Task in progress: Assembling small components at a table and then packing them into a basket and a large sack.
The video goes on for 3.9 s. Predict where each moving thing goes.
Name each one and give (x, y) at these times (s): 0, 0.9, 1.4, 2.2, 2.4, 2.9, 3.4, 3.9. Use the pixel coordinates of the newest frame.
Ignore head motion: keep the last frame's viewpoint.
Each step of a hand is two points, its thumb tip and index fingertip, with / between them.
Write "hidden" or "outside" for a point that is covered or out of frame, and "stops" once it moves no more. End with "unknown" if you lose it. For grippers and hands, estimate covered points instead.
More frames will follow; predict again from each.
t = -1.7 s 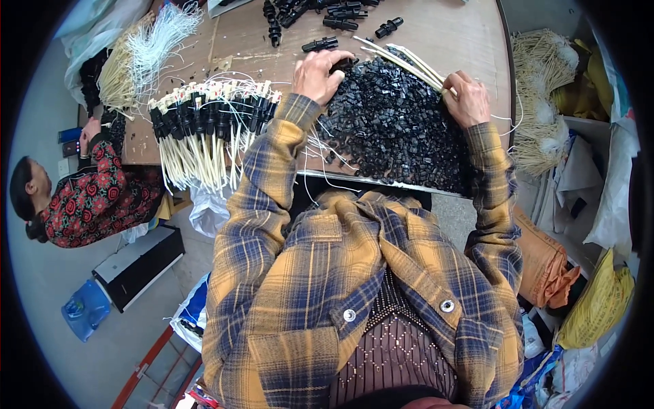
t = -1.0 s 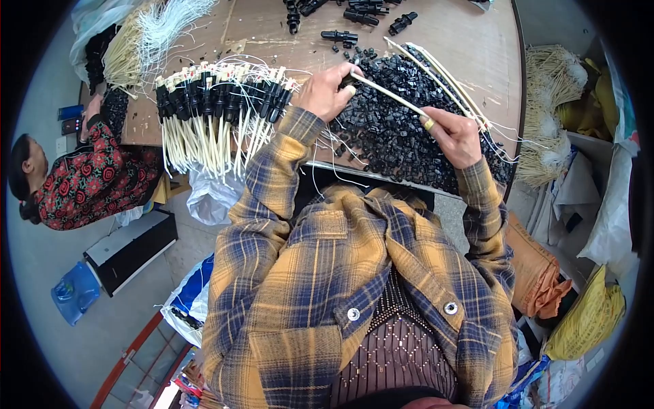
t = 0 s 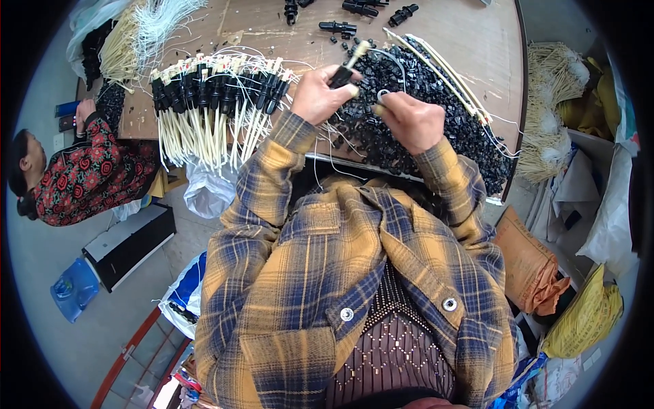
cream plastic rod with string: (350, 63) (366, 102) (368, 93) (363, 108) (362, 110) (351, 124) (359, 109) (360, 99)
black plastic valve sleeve: (340, 77) (362, 105) (357, 97) (360, 109) (362, 110) (368, 119) (384, 107) (385, 100)
left hand: (346, 97)/(352, 84) (345, 108)/(362, 94) (342, 105)/(357, 92) (358, 112)/(371, 99) (362, 113)/(368, 112) (365, 102)/(374, 96) (326, 43)/(332, 36) (330, 49)/(339, 37)
right hand: (385, 106)/(389, 102) (385, 114)/(383, 107) (392, 112)/(389, 105) (383, 117)/(380, 109) (380, 119)/(375, 110) (382, 119)/(375, 111) (397, 102)/(392, 99) (400, 96)/(396, 96)

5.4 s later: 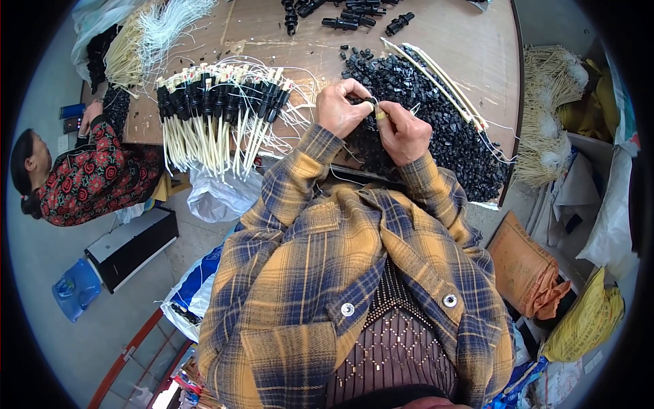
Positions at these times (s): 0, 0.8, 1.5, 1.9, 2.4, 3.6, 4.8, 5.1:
cream plastic rod with string: (368, 101) (379, 114) hidden hidden hidden hidden hidden hidden
black plastic valve sleeve: (362, 101) (375, 114) hidden hidden hidden hidden hidden hidden
cream plastic rod with string: (433, 76) (433, 76) (433, 76) (424, 70) (392, 100) (365, 93) (369, 99) (367, 109)
black plastic valve sleeve: (340, 24) (340, 24) (340, 24) (350, 37) (355, 83) (354, 98) (358, 103) (360, 111)
left hand: (360, 107)/(366, 100) (365, 122)/(370, 112) (345, 54)/(344, 35) (347, 41)/(351, 32) (361, 81)/(358, 75) (342, 105)/(356, 90) (349, 112)/(362, 99) (349, 116)/(365, 103)
right hand: (382, 113)/(382, 105) (385, 126)/(382, 109) (415, 99)/(417, 89) (449, 97)/(450, 92) (424, 106)/(423, 99) (391, 106)/(388, 100) (394, 118)/(391, 112) (390, 120)/(387, 114)

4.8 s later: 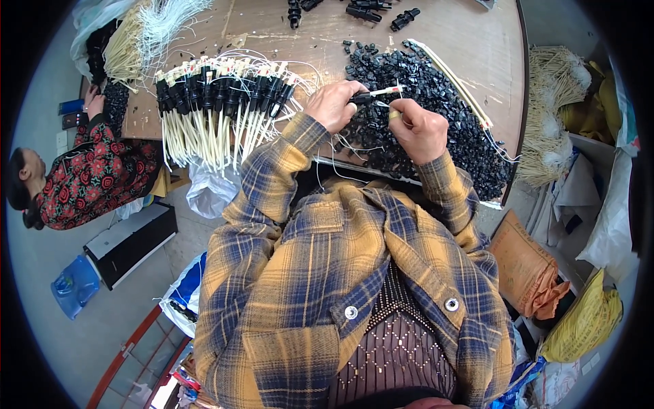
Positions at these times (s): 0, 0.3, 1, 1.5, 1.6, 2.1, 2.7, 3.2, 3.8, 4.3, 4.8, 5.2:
cream plastic rod with string: (372, 94) (370, 104) (371, 109) (365, 108) (366, 109) (354, 124) (343, 97) (381, 96) (369, 106) (369, 116) hidden hidden
black plastic valve sleeve: (361, 98) (363, 106) (365, 109) (365, 109) (367, 110) (378, 119) (380, 107) (382, 96) (379, 106) (367, 115) hidden hidden
black plastic valve sleeve: (363, 14) (363, 14) (363, 14) (363, 14) (363, 14) (363, 14) (363, 14) (363, 14) (363, 14) (363, 14) (363, 14) (359, 30)
left hand: (351, 108)/(365, 94) (351, 111)/(368, 98) (367, 112)/(374, 99) (366, 112)/(372, 108) (366, 111)/(372, 106) (350, 75)/(360, 67) (410, 105)/(425, 101) (378, 101)/(386, 89) (376, 118)/(387, 109) (357, 116)/(359, 110) (303, 71)/(298, 46) (354, 24)/(355, 12)
right hand: (397, 114)/(395, 108) (394, 117)/(391, 110) (389, 115)/(385, 105) (390, 115)/(388, 108) (391, 117)/(388, 109) (393, 112)/(391, 110) (401, 99)/(397, 97) (397, 101)/(397, 92) (408, 110)/(402, 95) (378, 123)/(376, 104) (378, 117)/(372, 97) (467, 97)/(468, 90)

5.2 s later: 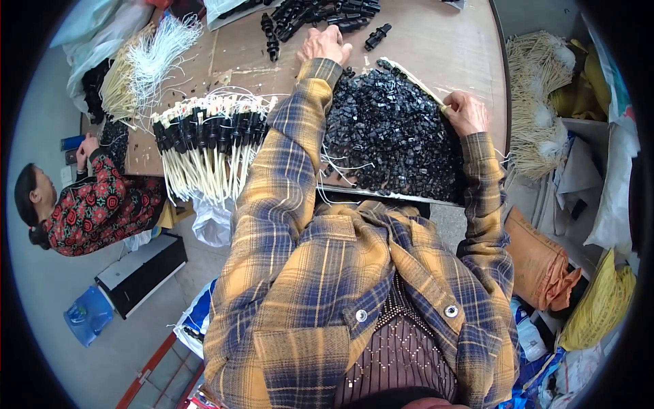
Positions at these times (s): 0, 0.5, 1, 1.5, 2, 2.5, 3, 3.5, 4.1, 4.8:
cream plastic rod with string: (424, 88) (390, 92) (391, 109) (364, 89) (359, 114) (352, 125) (341, 145) (350, 123) (358, 120) (356, 118)
black plastic valve sleeve: (338, 51) (335, 75) (344, 103) (352, 103) (350, 117) (348, 126) (361, 136) (376, 122) (366, 120) (354, 118)
left hand: (333, 45)/(334, 33) (330, 83)/(338, 73) (361, 96)/(369, 95) (353, 110)/(356, 103) (339, 123)/(353, 107) (348, 135)/(359, 123) (355, 119)/(359, 118) (330, 73)/(337, 62) (367, 118)/(381, 113) (350, 120)/(358, 115)
right hand: (451, 102)/(452, 95) (415, 112)/(410, 98) (400, 112)/(400, 91) (367, 128)/(371, 125) (378, 122)/(375, 117) (369, 134)/(362, 125) (376, 133)/(369, 128) (389, 118)/(382, 116) (380, 125)/(378, 121) (374, 125)/(373, 119)

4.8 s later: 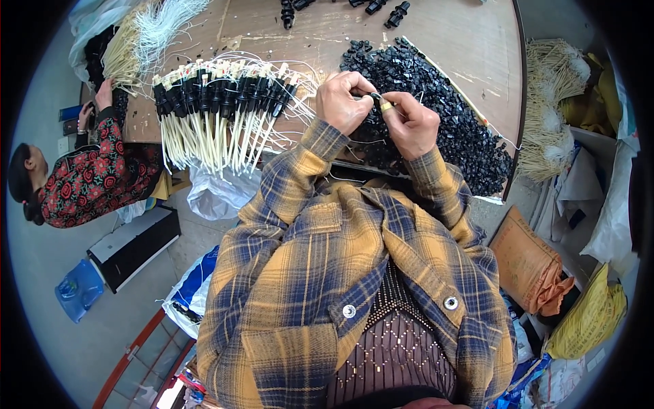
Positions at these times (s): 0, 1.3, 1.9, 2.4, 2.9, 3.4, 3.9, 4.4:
cream plastic rod with string: (368, 96) (275, 117) (275, 117) hidden hidden hidden hidden hidden
black plastic valve sleeve: (366, 96) (281, 105) (281, 105) hidden hidden hidden hidden hidden
left hand: (362, 98)/(370, 94) (259, 95)/(250, 88) (258, 115)/(247, 102) (244, 131)/(233, 114) (242, 147)/(223, 130) (270, 137)/(252, 127) (244, 129)/(235, 113) (325, 74)/(327, 42)
right hand: (387, 106)/(386, 99) (358, 137)/(352, 124) (354, 108)/(350, 99) (282, 73)/(274, 62) (264, 99)/(248, 96) (288, 100)/(287, 104) (294, 80)/(288, 72) (385, 93)/(381, 74)

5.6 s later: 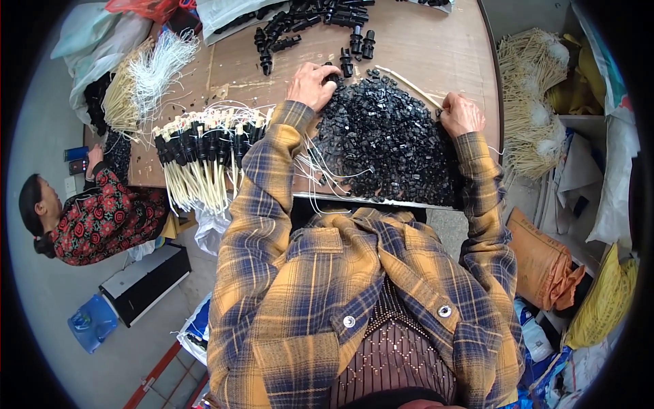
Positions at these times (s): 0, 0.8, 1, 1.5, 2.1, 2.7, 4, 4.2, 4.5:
cream plastic rod with string: (419, 91) (377, 116) (372, 129) (323, 114) (349, 128) (347, 149) (356, 131) (348, 134) (343, 135)
black plastic valve sleeve: (331, 78) (328, 105) (327, 110) (313, 125) (341, 135) (346, 150) (355, 132) (349, 135) (342, 136)
left hand: (325, 82)/(336, 73) (318, 115)/(333, 101) (316, 109)/(329, 102) (316, 135)/(319, 134) (330, 144)/(341, 129) (343, 152)/(353, 134) (351, 136)/(357, 131) (347, 141)/(351, 134) (341, 139)/(343, 127)
right hand: (448, 112)/(450, 110) (413, 142)/(405, 132) (409, 151)/(402, 142) (392, 143)/(389, 133) (372, 138)/(366, 132) (363, 154)/(359, 143) (373, 138)/(373, 135) (365, 137)/(363, 129) (362, 150)/(359, 140)

